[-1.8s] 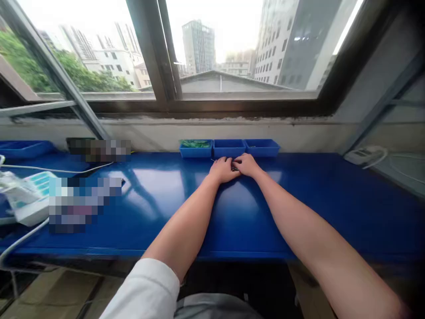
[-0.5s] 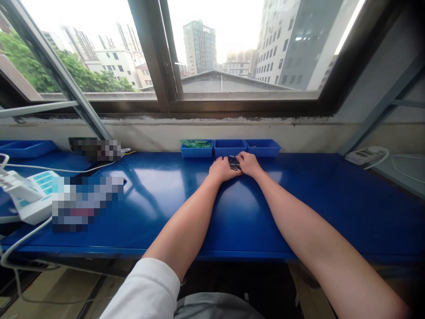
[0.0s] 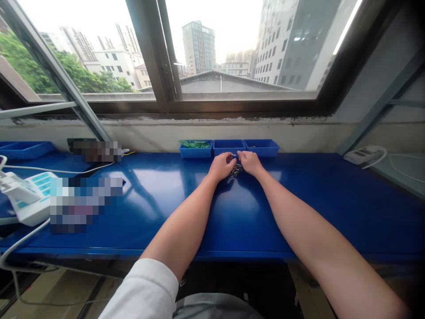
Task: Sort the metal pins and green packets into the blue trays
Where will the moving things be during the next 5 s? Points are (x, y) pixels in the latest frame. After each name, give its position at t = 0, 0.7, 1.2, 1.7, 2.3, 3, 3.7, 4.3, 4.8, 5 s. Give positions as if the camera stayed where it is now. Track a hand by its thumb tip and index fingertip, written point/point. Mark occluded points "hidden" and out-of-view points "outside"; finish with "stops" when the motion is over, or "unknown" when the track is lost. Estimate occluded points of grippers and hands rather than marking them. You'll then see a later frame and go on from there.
left hand: (236, 159)/(235, 155) (227, 152)/(224, 151) (230, 157)/(224, 157) (232, 161)/(229, 166) (233, 158)/(234, 157) (229, 156)/(231, 159) (234, 163)/(228, 158) (238, 170)/(228, 163) (243, 177)/(236, 160) (243, 175)/(236, 158)
right hand: (238, 152)/(239, 162) (246, 148)/(246, 143) (243, 154)/(244, 145) (234, 163)/(233, 165) (235, 155)/(234, 159) (237, 152)/(237, 155) (248, 155)/(256, 143) (234, 163)/(234, 164) (236, 160)/(234, 162) (236, 156)/(236, 161)

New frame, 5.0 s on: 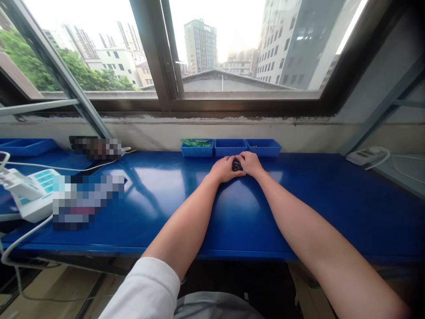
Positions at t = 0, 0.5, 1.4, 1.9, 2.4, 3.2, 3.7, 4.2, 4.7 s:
left hand: (245, 174)/(237, 158) (237, 160)/(238, 157) (235, 162)/(227, 160) (240, 170)/(230, 161) (240, 170)/(233, 163) (241, 169)/(235, 160) (235, 158)/(235, 163) (234, 158)/(229, 155) (235, 161)/(228, 158)
right hand: (237, 155)/(237, 160) (237, 152)/(239, 163) (249, 152)/(256, 143) (234, 161)/(235, 160) (234, 163)/(232, 163) (235, 155)/(235, 157) (238, 152)/(238, 153) (246, 150)/(246, 143) (246, 156)/(253, 143)

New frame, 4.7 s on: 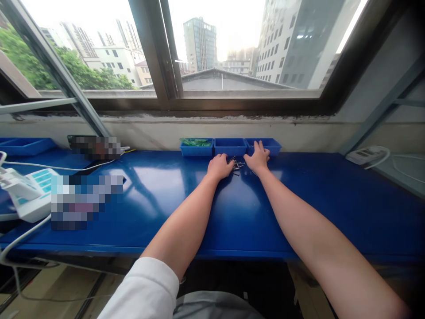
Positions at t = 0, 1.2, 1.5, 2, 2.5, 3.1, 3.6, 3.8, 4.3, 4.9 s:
right hand: (246, 155)/(253, 143) (249, 160)/(247, 159) (240, 158)/(235, 158) (235, 153)/(230, 152) (239, 148)/(234, 152) (238, 155)/(243, 145) (247, 156)/(251, 154) (249, 168)/(253, 167) (248, 166)/(246, 164) (236, 155)/(234, 152)

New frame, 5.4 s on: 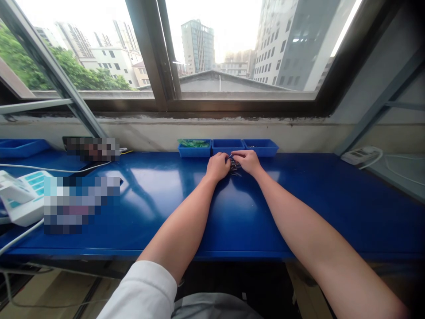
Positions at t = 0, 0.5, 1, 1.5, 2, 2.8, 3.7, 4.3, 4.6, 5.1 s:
left hand: (229, 159)/(230, 158) (227, 159)/(224, 154) (234, 165)/(228, 161) (235, 169)/(232, 164) (236, 169)/(231, 160) (231, 156)/(231, 162) (229, 160)/(226, 159) (221, 161)/(223, 157) (224, 161)/(226, 160) (230, 159)/(234, 158)
right hand: (235, 156)/(231, 153) (235, 161)/(240, 143) (236, 157)/(235, 153) (234, 164)/(233, 166) (234, 164)/(233, 165) (233, 155)/(233, 157) (235, 155)/(239, 143) (235, 163)/(234, 163) (234, 164)/(233, 165) (235, 156)/(233, 161)

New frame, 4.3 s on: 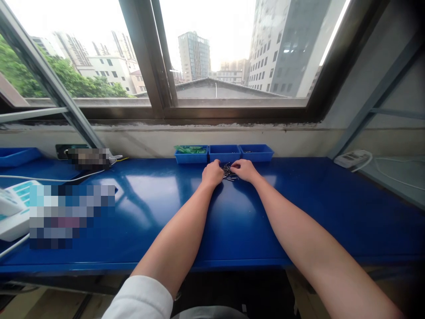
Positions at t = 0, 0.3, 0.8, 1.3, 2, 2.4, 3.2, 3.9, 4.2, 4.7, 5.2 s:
left hand: (218, 167)/(220, 163) (221, 167)/(223, 165) (227, 165)/(230, 164) (227, 165)/(228, 162) (226, 166)/(225, 161) (228, 168)/(226, 165) (228, 170)/(231, 170) (226, 164)/(228, 165) (225, 164)/(227, 164) (223, 162)/(222, 157) (223, 164)/(223, 160)
right hand: (232, 168)/(230, 169) (231, 170)/(230, 170) (232, 162)/(230, 167) (233, 160)/(232, 160) (244, 158)/(253, 144) (241, 159)/(241, 151) (230, 168)/(227, 169) (231, 160)/(229, 161) (230, 162)/(227, 160) (240, 156)/(246, 145) (246, 158)/(256, 149)

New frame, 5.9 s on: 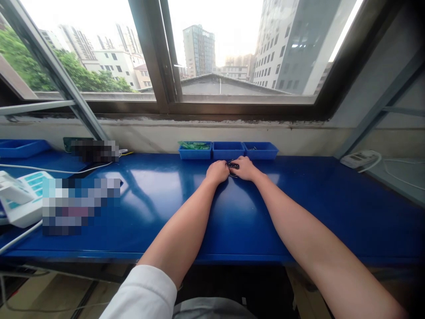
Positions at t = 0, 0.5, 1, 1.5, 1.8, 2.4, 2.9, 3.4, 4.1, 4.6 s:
left hand: (226, 165)/(228, 168) (226, 164)/(227, 165) (227, 163)/(227, 162) (228, 160)/(230, 161) (228, 160)/(229, 161) (228, 160)/(229, 157) (225, 161)/(224, 157) (226, 162)/(225, 160) (227, 165)/(229, 167) (227, 167)/(230, 166)
right hand: (230, 169)/(229, 164) (231, 166)/(228, 165) (233, 163)/(230, 164) (233, 159)/(232, 158) (234, 160)/(232, 159) (235, 159)/(233, 156) (252, 153)/(257, 145) (245, 156)/(245, 148) (230, 168)/(230, 166) (231, 168)/(231, 167)

